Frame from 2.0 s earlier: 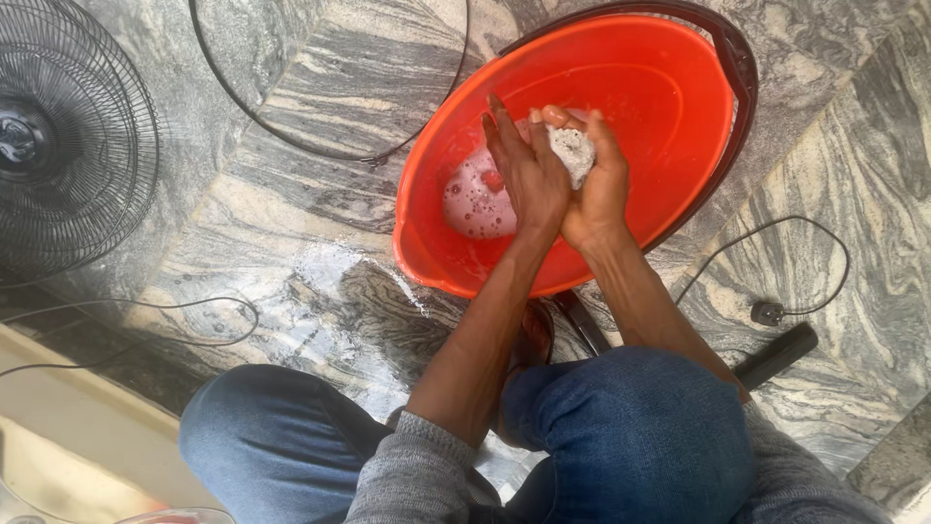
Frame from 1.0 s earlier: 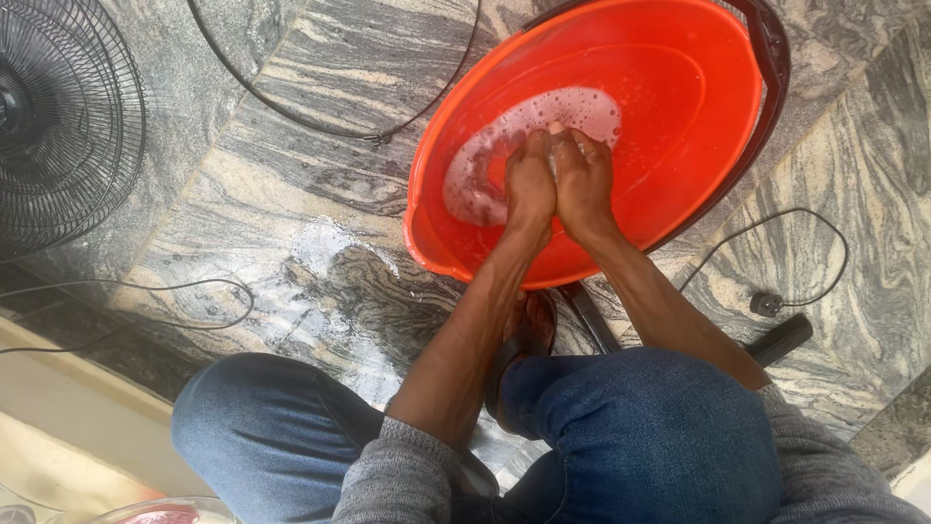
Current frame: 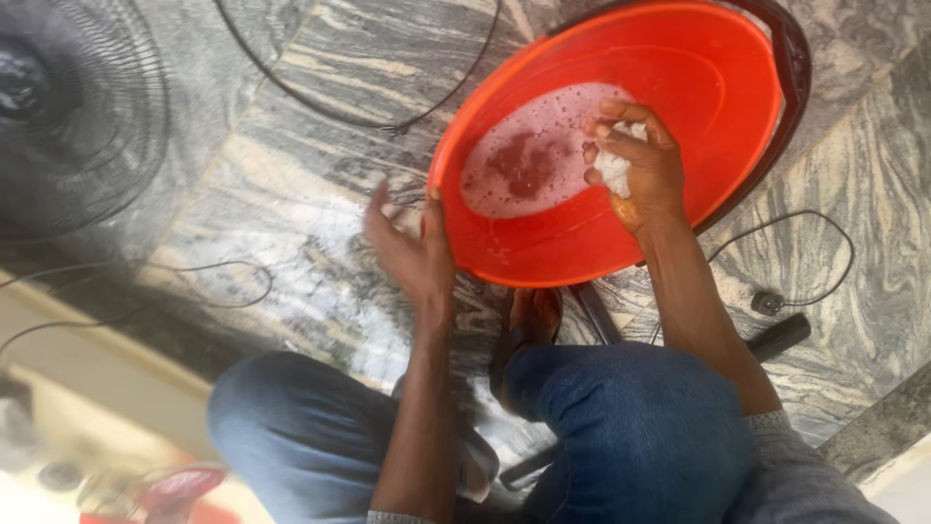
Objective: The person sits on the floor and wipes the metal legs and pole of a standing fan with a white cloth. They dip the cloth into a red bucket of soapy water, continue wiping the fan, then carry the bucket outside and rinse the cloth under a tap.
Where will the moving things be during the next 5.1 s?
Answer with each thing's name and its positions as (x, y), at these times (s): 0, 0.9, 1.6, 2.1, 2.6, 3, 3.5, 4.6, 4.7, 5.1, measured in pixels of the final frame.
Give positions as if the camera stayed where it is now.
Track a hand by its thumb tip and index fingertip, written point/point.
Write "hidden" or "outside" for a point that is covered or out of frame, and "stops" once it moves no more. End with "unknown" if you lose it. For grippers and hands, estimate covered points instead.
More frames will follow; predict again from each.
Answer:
left hand: (434, 199)/(382, 183) outside unknown

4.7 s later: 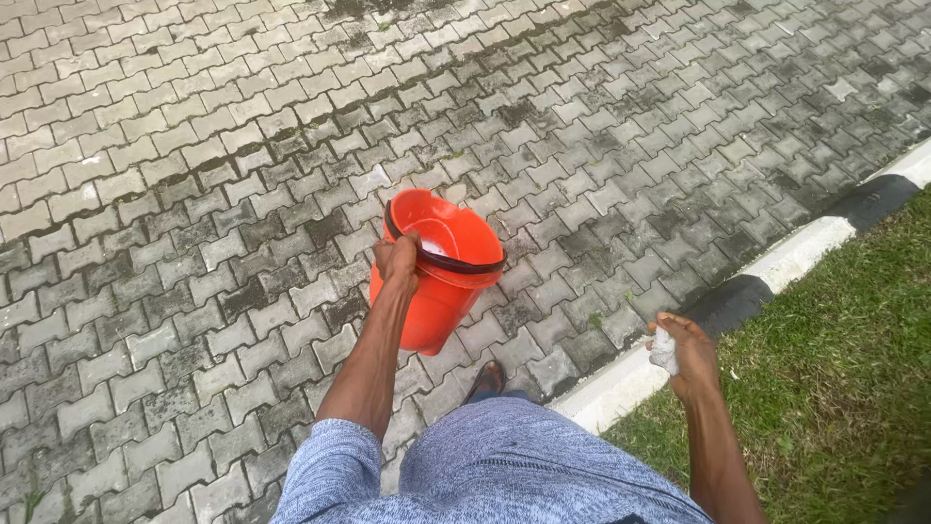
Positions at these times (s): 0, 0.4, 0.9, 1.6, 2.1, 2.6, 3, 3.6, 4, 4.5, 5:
red plastic bucket: (439, 268) (454, 120) outside outside outside outside outside outside outside outside outside
white cloth: (663, 349) (504, 111) outside hidden hidden hidden hidden hidden hidden hidden hidden
left hand: (414, 231)/(392, 234) (429, 116)/(412, 118) outside outside outside outside outside outside outside outside outside
right hand: (655, 309)/(657, 306) (489, 103)/(490, 94) outside outside outside outside outside outside outside outside outside

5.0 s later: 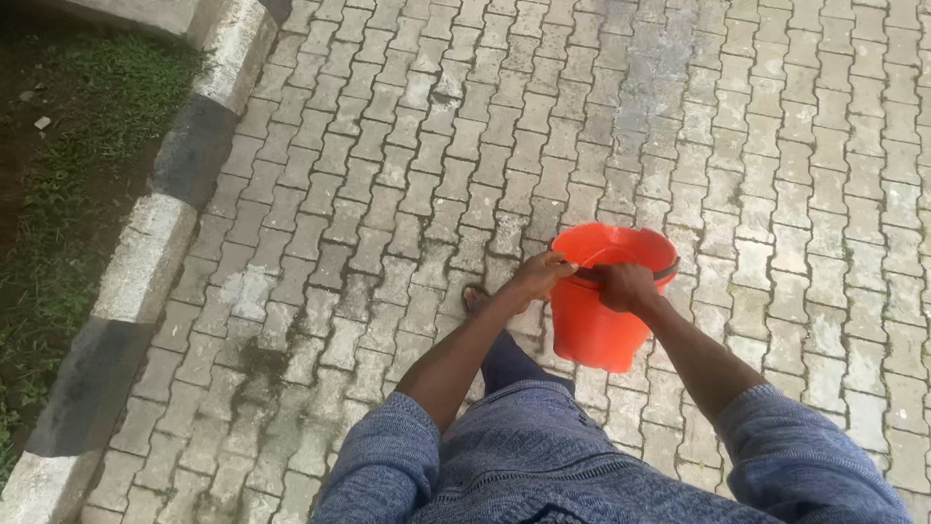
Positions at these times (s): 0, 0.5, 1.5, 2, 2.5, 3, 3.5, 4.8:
red plastic bucket: (610, 295) (304, 31) outside outside outside outside outside outside
left hand: (573, 267)/(562, 258) (273, 72)/(265, 99) outside outside outside outside outside outside
right hand: (607, 290)/(597, 276) (321, 54)/(305, 56) outside outside outside outside unknown

